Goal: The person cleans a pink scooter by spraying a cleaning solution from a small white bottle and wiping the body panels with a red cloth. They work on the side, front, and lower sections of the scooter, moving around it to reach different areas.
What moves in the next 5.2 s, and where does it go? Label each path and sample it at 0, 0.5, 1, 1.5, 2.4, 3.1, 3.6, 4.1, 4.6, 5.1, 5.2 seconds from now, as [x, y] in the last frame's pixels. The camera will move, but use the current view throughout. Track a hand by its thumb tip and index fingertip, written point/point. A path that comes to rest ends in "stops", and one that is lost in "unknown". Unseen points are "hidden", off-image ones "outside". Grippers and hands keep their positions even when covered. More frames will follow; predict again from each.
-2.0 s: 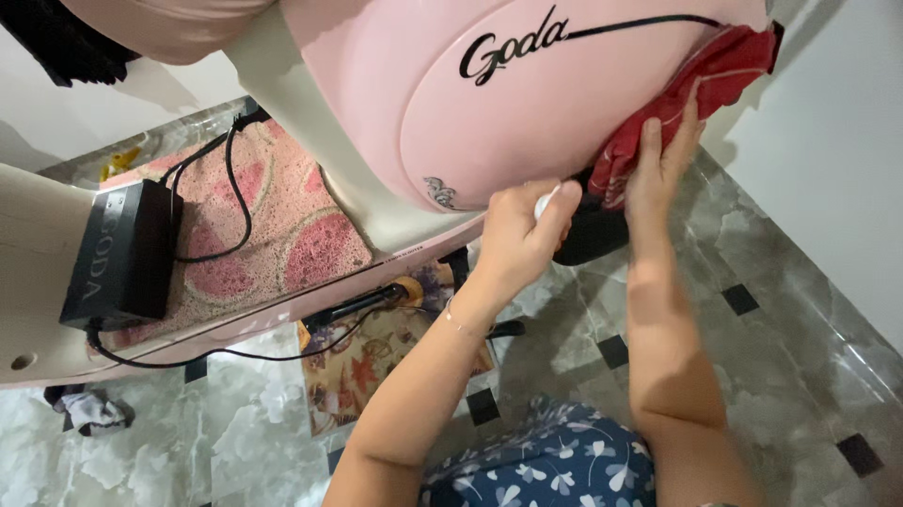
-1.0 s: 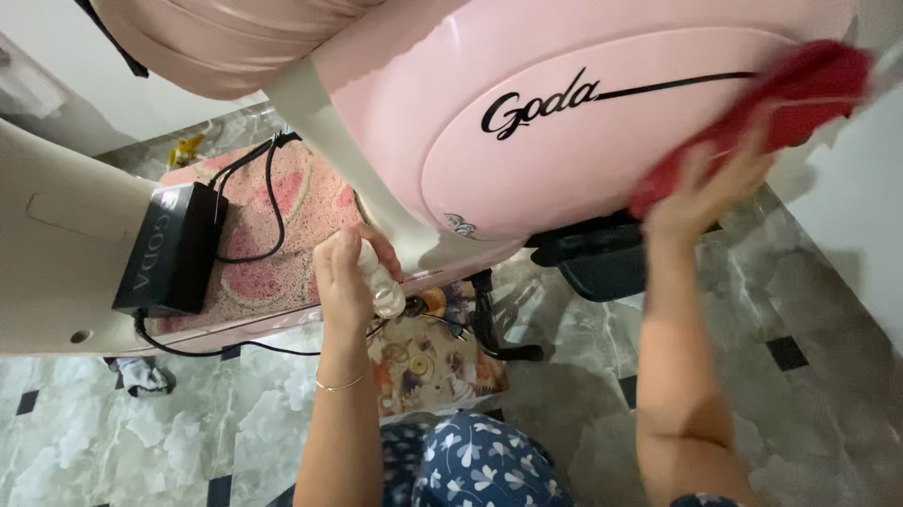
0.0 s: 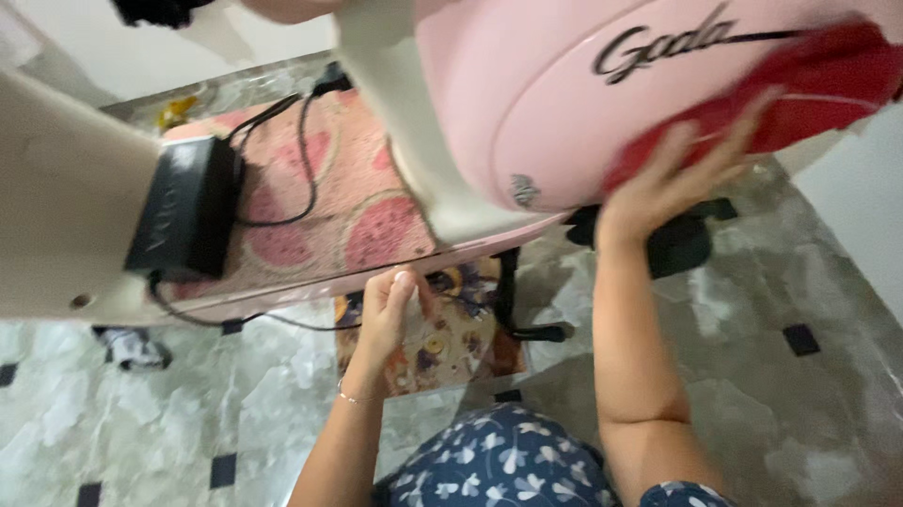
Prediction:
red cloth: [762, 106] [644, 208] [540, 225] [495, 246] [511, 251] [498, 244] [520, 216] [413, 257] [483, 244] [510, 227] [501, 232]
small clear spray bottle with white top: [411, 303] [299, 374] [303, 376] [320, 370] [356, 332] [348, 337] [340, 337] [321, 343] [364, 334] [363, 321] [351, 321]
left hand: [406, 272]/[423, 299] [251, 340]/[298, 347] [260, 329]/[306, 345] [292, 316]/[324, 336] [341, 291]/[365, 316] [342, 291]/[361, 318] [337, 294]/[351, 313] [314, 302]/[334, 324] [362, 299]/[376, 315] [357, 284]/[371, 300] [346, 286]/[361, 298]
right hand: [672, 133]/[739, 104] [613, 212]/[661, 189] [519, 245]/[533, 208] [471, 244]/[532, 224] [513, 240]/[552, 237] [461, 249]/[509, 239] [492, 238]/[514, 218] [428, 298]/[400, 284] [469, 275]/[456, 263] [501, 258]/[498, 253] [487, 262]/[478, 256]

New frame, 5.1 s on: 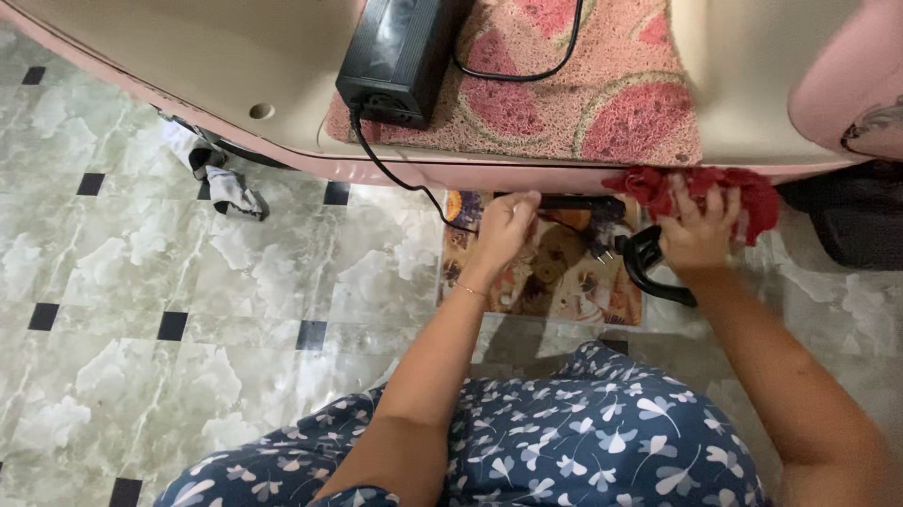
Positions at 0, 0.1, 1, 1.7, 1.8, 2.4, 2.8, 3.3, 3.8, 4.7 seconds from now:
red cloth: [698, 196] [688, 198] [726, 207] [612, 196] [670, 193] [512, 183] [659, 200] [446, 180] [604, 205] [804, 193]
small clear spray bottle with white top: [522, 237] [516, 232] [547, 169] [537, 232] [529, 233] [470, 231] [475, 246] [376, 244] [391, 249] [485, 220]
left hand: [537, 194]/[535, 219] [535, 191]/[532, 211] [603, 147]/[593, 124] [582, 250]/[560, 232] [564, 251]/[547, 239] [504, 236]/[497, 233] [499, 257]/[488, 238] [404, 243]/[382, 211] [427, 247]/[416, 218] [520, 218]/[515, 202]
right hand: [669, 227]/[668, 220] [651, 225]/[644, 216] [702, 233]/[672, 209] [590, 226]/[572, 213] [647, 223]/[620, 195] [513, 218]/[490, 203] [632, 234]/[627, 211] [447, 218]/[427, 199] [583, 236]/[563, 217] [777, 196]/[835, 189]

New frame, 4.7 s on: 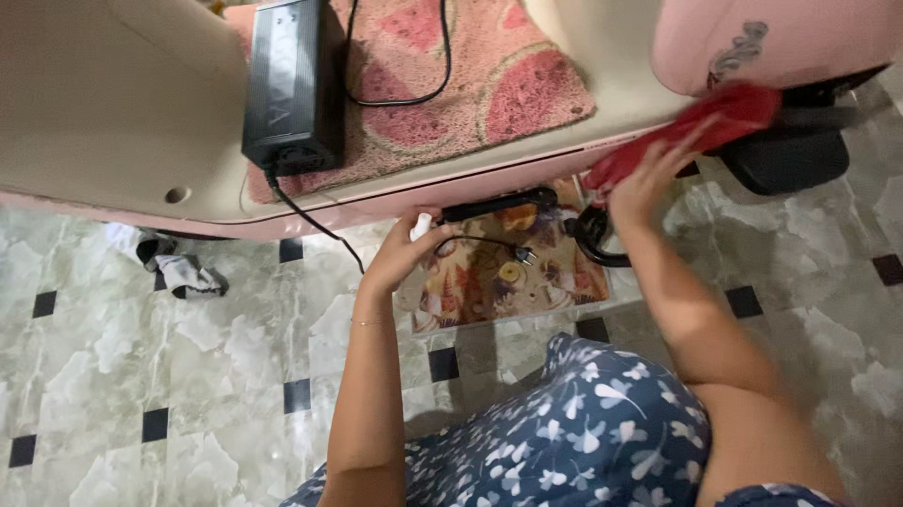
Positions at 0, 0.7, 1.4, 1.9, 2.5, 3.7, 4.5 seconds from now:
red cloth: [687, 134] [654, 159] [631, 161] [453, 214] [555, 197] [355, 218] [185, 271]
small clear spray bottle with white top: [416, 239] [415, 236] [414, 235] [404, 278] [355, 334] [251, 337] [6, 379]
left hand: [446, 229]/[440, 215] [441, 225]/[438, 213] [440, 222]/[438, 213] [434, 271]/[432, 253] [382, 305]/[384, 296] [267, 300]/[274, 294] outside
right hand: [666, 143]/[711, 123] [702, 135]/[706, 138] [613, 149]/[669, 145] [456, 248]/[438, 220] [545, 240]/[514, 222] [363, 253]/[332, 242] [204, 313]/[142, 310]

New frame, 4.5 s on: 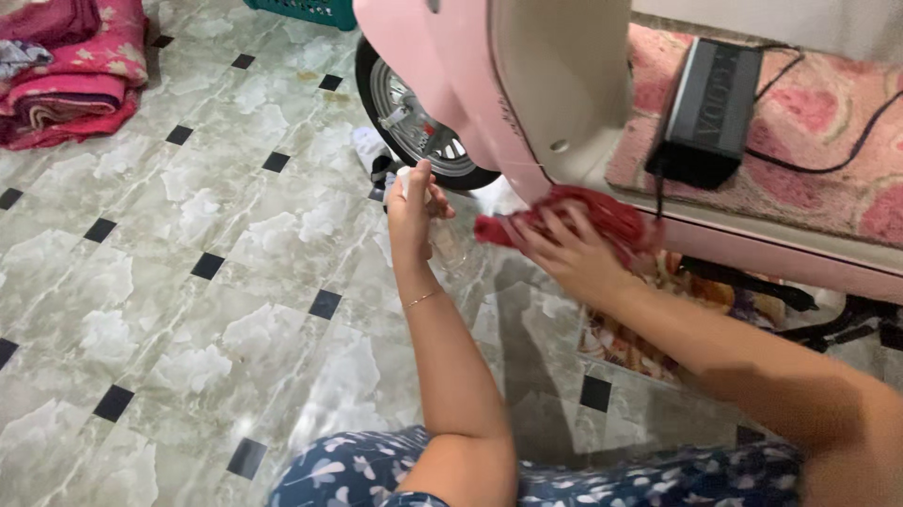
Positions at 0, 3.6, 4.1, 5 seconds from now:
red cloth: [574, 225] [591, 5] [569, 224] [554, 175]
small clear spray bottle with white top: [437, 228] [402, 186] [447, 195] [476, 195]
left hand: [423, 163]/[431, 180] [383, 108]/[410, 151] [436, 124]/[457, 150] [485, 125]/[480, 114]
right hand: [550, 260]/[523, 233] [480, 7]/outside [553, 246]/[532, 222] [516, 198]/[506, 181]

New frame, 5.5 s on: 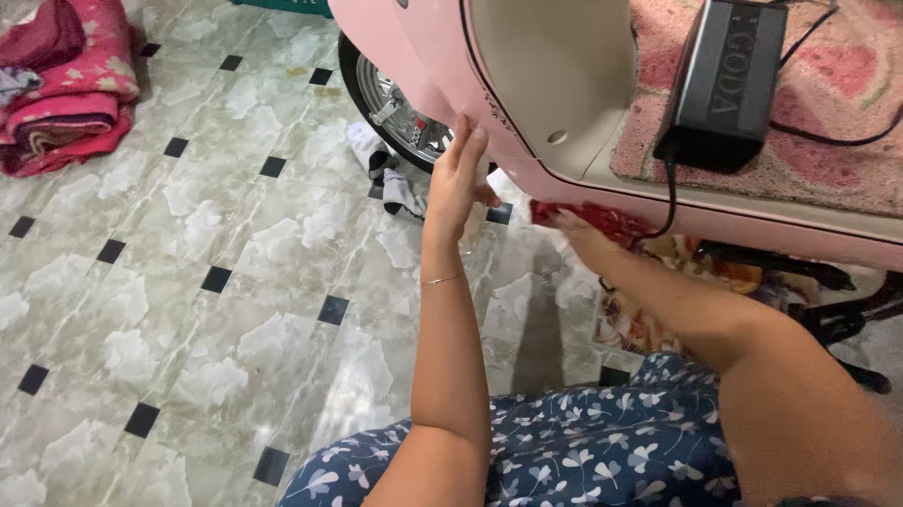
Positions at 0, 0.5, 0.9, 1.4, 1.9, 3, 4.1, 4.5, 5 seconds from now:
red cloth: [590, 221] [552, 202] [571, 269] [678, 240] [740, 244] outside hidden outside hidden
small clear spray bottle with white top: [473, 218] [475, 205] [481, 214] [486, 209] [483, 218] [336, 160] outside outside outside
left hand: [479, 134]/[467, 120] [480, 137]/[468, 122] [492, 140]/[469, 117] [495, 142]/[478, 118] [483, 147]/[480, 122] [316, 53]/[358, 55] outside outside outside
right hand: [560, 241]/[539, 219] [545, 223]/[520, 201] [578, 303]/[542, 300] [657, 275]/[635, 245] [715, 270]/[701, 243] outside unknown

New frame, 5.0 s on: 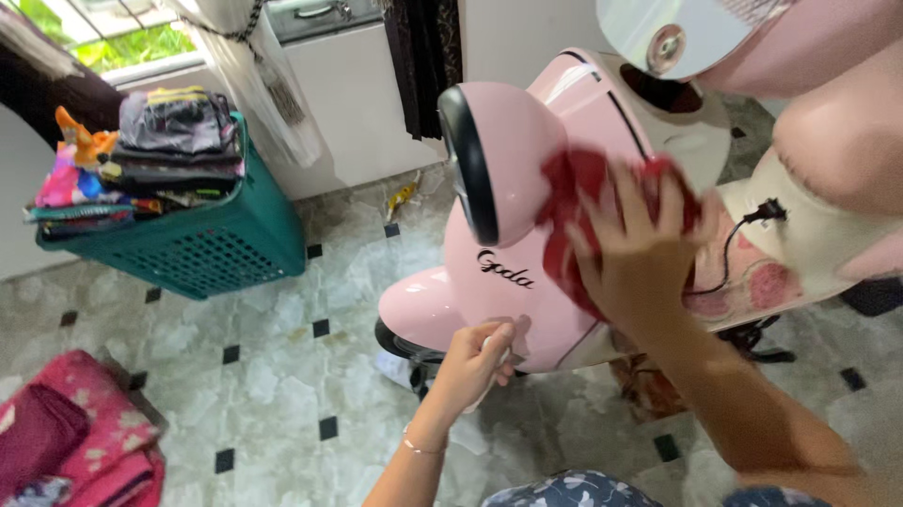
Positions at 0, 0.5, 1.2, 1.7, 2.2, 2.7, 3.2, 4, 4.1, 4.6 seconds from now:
red cloth: [607, 218] [580, 274] [610, 200] [582, 289] [567, 137] [518, 163] [514, 136] [640, 201] [596, 289] [572, 347]
small clear spray bottle with white top: [487, 373] [494, 364] [482, 347] [500, 362] [518, 374] [521, 371] [522, 366] [503, 378] [505, 356] [561, 318]
left hand: [509, 328]/[523, 343] [506, 303]/[510, 335] [515, 328]/[497, 275] [534, 339]/[500, 279] [569, 357]/[508, 284] [574, 356]/[512, 290] [574, 349]/[505, 279] [523, 315]/[526, 353] [527, 298]/[528, 336] [586, 263]/[589, 300]
right hand: [580, 230]/[595, 201] [542, 296]/[551, 266] [575, 219]/[584, 201] [553, 297]/[557, 272] [537, 115]/[541, 93] [489, 160]/[499, 117] [491, 99]/[498, 88] [605, 240]/[628, 205] [568, 302]/[587, 268] [542, 368]/[550, 346]

